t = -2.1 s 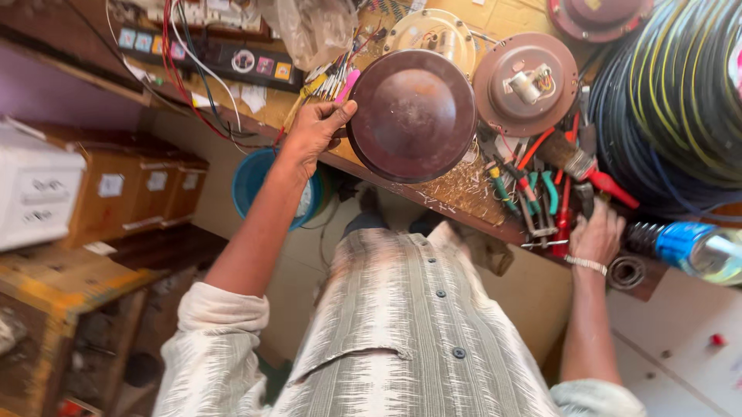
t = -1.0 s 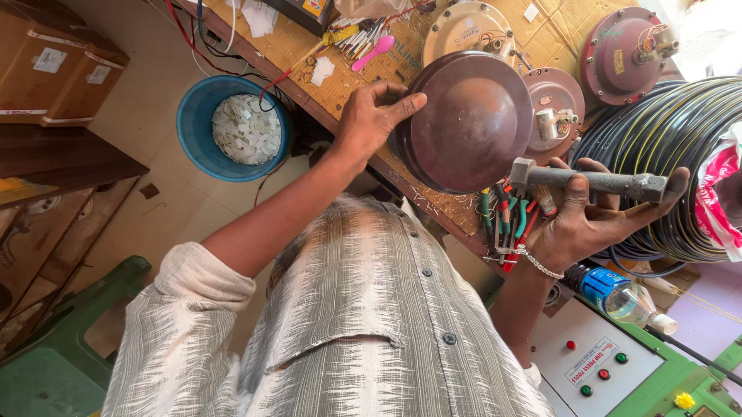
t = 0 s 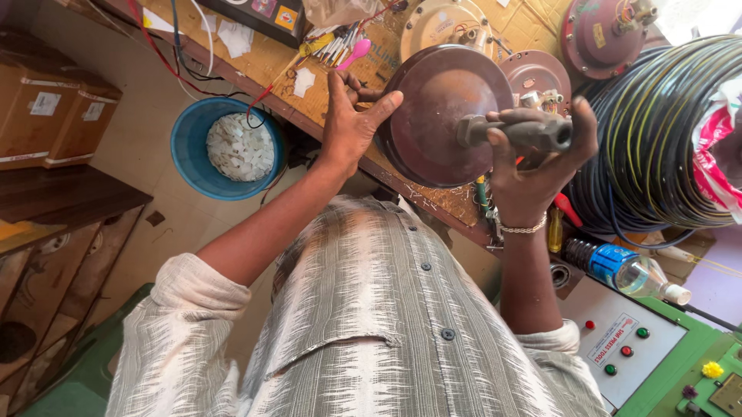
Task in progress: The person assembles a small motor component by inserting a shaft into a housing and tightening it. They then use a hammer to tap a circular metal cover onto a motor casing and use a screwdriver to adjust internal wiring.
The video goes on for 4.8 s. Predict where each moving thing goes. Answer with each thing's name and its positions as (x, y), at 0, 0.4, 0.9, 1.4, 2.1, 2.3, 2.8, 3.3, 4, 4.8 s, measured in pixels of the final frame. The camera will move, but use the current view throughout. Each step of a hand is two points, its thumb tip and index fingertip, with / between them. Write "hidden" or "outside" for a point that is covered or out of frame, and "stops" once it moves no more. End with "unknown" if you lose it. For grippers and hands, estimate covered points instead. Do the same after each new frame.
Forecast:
maroon fan motor with copper-wound stator: (445, 116) (453, 117) (445, 120) (446, 124) (444, 128) (439, 129) (446, 131) (431, 138) (439, 126) (430, 125)
large steel bolt with nut: (516, 132) (524, 131) (536, 125) (600, 147) (498, 149) (576, 160) (578, 133) (536, 159) (566, 133) (527, 158)
left hand: (398, 96)/(359, 83) (401, 98)/(362, 80) (403, 102)/(364, 87) (407, 103)/(368, 94) (409, 102)/(373, 88) (408, 101)/(374, 83) (411, 107)/(376, 67) (400, 127)/(366, 98) (417, 125)/(389, 87) (403, 125)/(372, 95)
right hand: (495, 127)/(591, 104) (510, 126)/(591, 111) (545, 126)/(597, 116) (555, 149)/(608, 144) (506, 154)/(564, 158) (536, 147)/(608, 153) (552, 132)/(643, 140) (519, 153)/(600, 156) (551, 131)/(674, 130) (493, 135)/(567, 125)

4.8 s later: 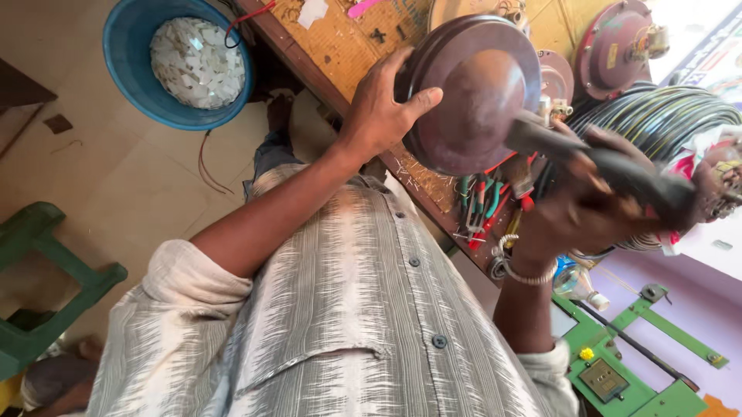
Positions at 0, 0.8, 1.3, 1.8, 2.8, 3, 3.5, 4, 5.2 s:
maroon fan motor with copper-wound stator: (470, 95) (486, 84) (489, 60) (448, 30) (524, 94) (498, 78) (471, 83) (497, 78) (505, 82)
maroon motor cover with stickers: hidden hidden hidden hidden (526, 95) (500, 79) (472, 82) (499, 77) (508, 80)
large steel bolt with nut: (603, 166) (666, 114) (547, 199) (541, 189) (528, 168) stops
left hand: (441, 88)/(409, 42) (449, 78)/(442, 40) (463, 48)/(452, 21) (417, 5)/(403, 8) (518, 12)/outside outside (466, 61)/(483, 27) (501, 88)/(512, 63) (512, 103)/(504, 61)
right hand: (571, 131)/(659, 138) (589, 108)/(691, 105) (531, 188)/(565, 190) (569, 113)/(574, 104) (609, 97)/(601, 77) (563, 76)/(583, 50) (535, 92)/(536, 79) (548, 135)/(550, 129) (545, 197)/(548, 193)

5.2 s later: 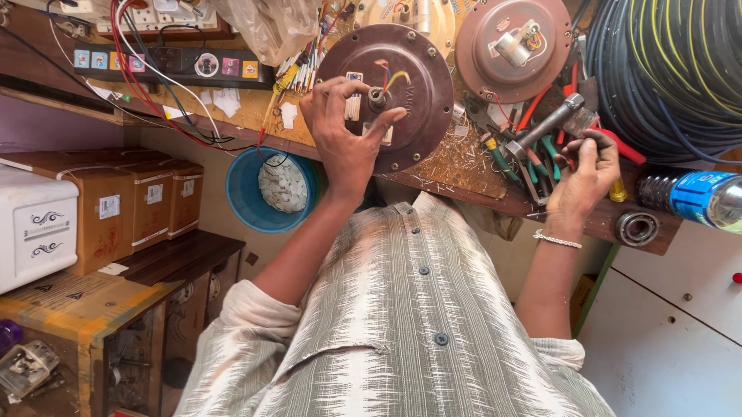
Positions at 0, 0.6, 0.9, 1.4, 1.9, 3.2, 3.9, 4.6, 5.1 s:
maroon fan motor with copper-wound stator: (383, 101) (378, 101) (376, 100) (373, 99) (345, 115) (391, 118) (388, 102) stops
maroon motor cover with stickers: (384, 98) (378, 99) (376, 98) (373, 96) (347, 114) (411, 116) (390, 100) stops
left hand: (404, 110)/(369, 90) (377, 104)/(363, 91) (372, 108)/(383, 75) (368, 107)/(347, 75) (290, 139)/(308, 127) (284, 118)/(360, 89) (344, 134)/(343, 127) (403, 98)/(409, 81) (370, 113)/(366, 95)
right hand: (588, 140)/(587, 135) (602, 136)/(601, 129) (605, 134)/(605, 129) (613, 128)/(607, 122) (418, 52)/(386, 51) (627, 44)/(489, 82) (497, 40)/outside (514, 100)/(501, 99) (422, 102)/(424, 81)

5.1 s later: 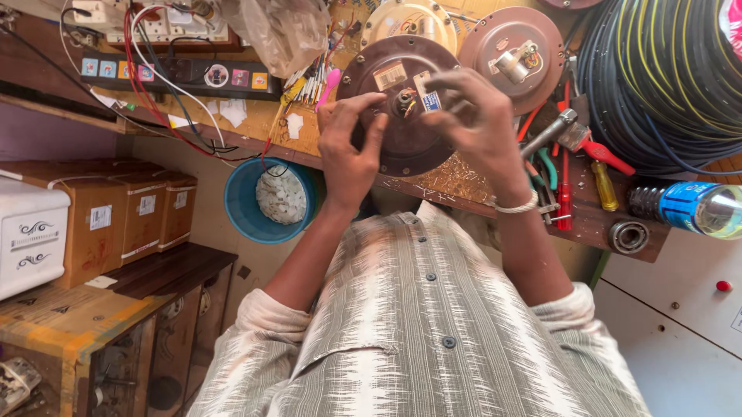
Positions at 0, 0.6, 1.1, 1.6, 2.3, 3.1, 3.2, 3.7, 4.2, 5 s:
maroon fan motor with copper-wound stator: (402, 107) (405, 106) (381, 110) (376, 119) (373, 125) (376, 103) (386, 100) (418, 100) (427, 91) (397, 114)
maroon motor cover with stickers: (402, 104) (406, 104) (385, 108) (386, 113) (403, 113) (404, 101) (413, 99) (420, 110) (426, 105) (402, 122)
large steel bolt with nut: (545, 136) (545, 136) (545, 136) (545, 136) (545, 136) (553, 127) (598, 128) (552, 44) (602, 39) (596, 119)
left hand: (381, 118)/(378, 101) (341, 138)/(338, 119) (279, 70)/(317, 66) (287, 158)/(333, 151) (393, 173)/(345, 64) (404, 165)/(356, 26) (406, 166)/(362, 25) (425, 172)/(391, 23) (441, 173)/(399, 25) (386, 204)/(345, 86)
right hand: (431, 108)/(433, 89) (478, 72)/(476, 61) (463, 160)/(457, 139) (389, 117)/(375, 96) (460, 85)/(449, 72) (542, 123)/(613, 85) (589, 117)/(663, 100) (570, 37)/(628, 1) (547, 29)/outside (589, 111)/(648, 60)

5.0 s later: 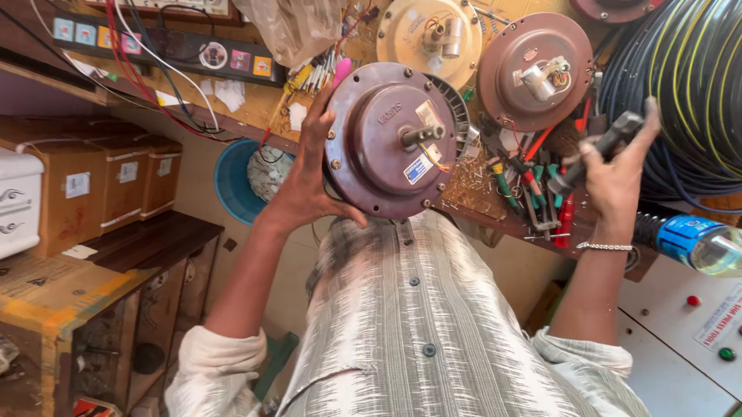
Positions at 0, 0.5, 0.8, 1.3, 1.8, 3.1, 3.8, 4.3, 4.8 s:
maroon fan motor with copper-wound stator: (386, 142) (399, 125) (411, 128) (412, 117) (431, 129) (408, 125) (399, 114) (408, 126) (403, 131)
maroon motor cover with stickers: (393, 140) (401, 123) (412, 127) (634, 119) (651, 231) (481, 182) (473, 183) stops
large steel bolt with nut: (595, 153) (564, 130) (566, 145) (566, 145) (566, 145) (566, 145) (566, 145) (576, 126) (587, 139)
left hand: (366, 230)/(330, 111) (384, 212)/(328, 118) (385, 207)/(337, 121) (390, 156)/(381, 40) (428, 131)/(445, 116) (342, 110)/(340, 91) (336, 122)/(337, 104) (347, 131)/(346, 111) (349, 127)/(350, 106)
right hand: (589, 144)/(658, 101) (581, 114)/(619, 85) (475, 126)/(487, 97) (719, 142)/(737, 108) (689, 263)/(709, 251) (521, 183)/(525, 165) (563, 187)/(564, 179) (551, 147)/(588, 129) (573, 127)/(644, 113)

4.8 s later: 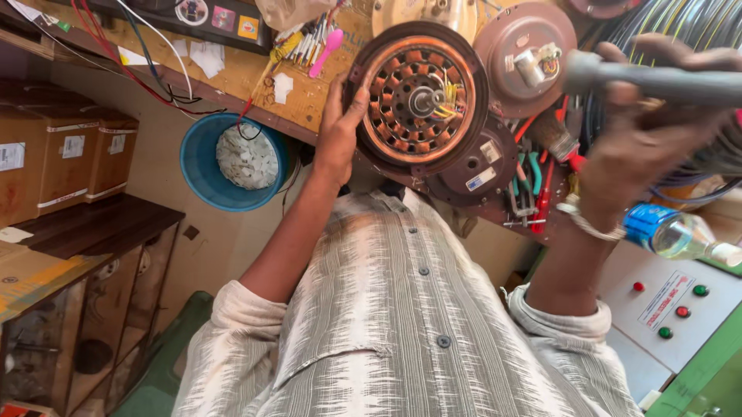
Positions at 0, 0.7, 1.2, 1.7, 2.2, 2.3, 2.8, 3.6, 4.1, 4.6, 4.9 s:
maroon fan motor with copper-wound stator: (417, 100) (398, 105) (404, 96) (418, 95) (421, 103) (417, 102) (418, 99) (425, 105) (399, 112) stops
large steel bolt with nut: (655, 81) outside (532, 88) (460, 214) (544, 195) (564, 201) (567, 133) (601, 164) (556, 194) (548, 200) (538, 217)
left hand: (363, 91)/(362, 72) (356, 90)/(349, 64) (391, 118)/(352, 59) (387, 114)/(353, 52) (386, 115)/(369, 61) (385, 112)/(374, 60) (381, 106)/(375, 47) (431, 117)/(454, 80) (285, 69)/(277, 40) (140, 25)/outside (157, 13)/outside
right hand: (599, 94)/(670, 80) outside (531, 101)/(607, 65) (440, 183)/(464, 173) (504, 174)/(536, 166) (515, 172)/(550, 165) (510, 108)/(550, 84) (549, 150)/(582, 139) (542, 169)/(552, 161) (565, 185)/(557, 182) (551, 206)/(548, 205)

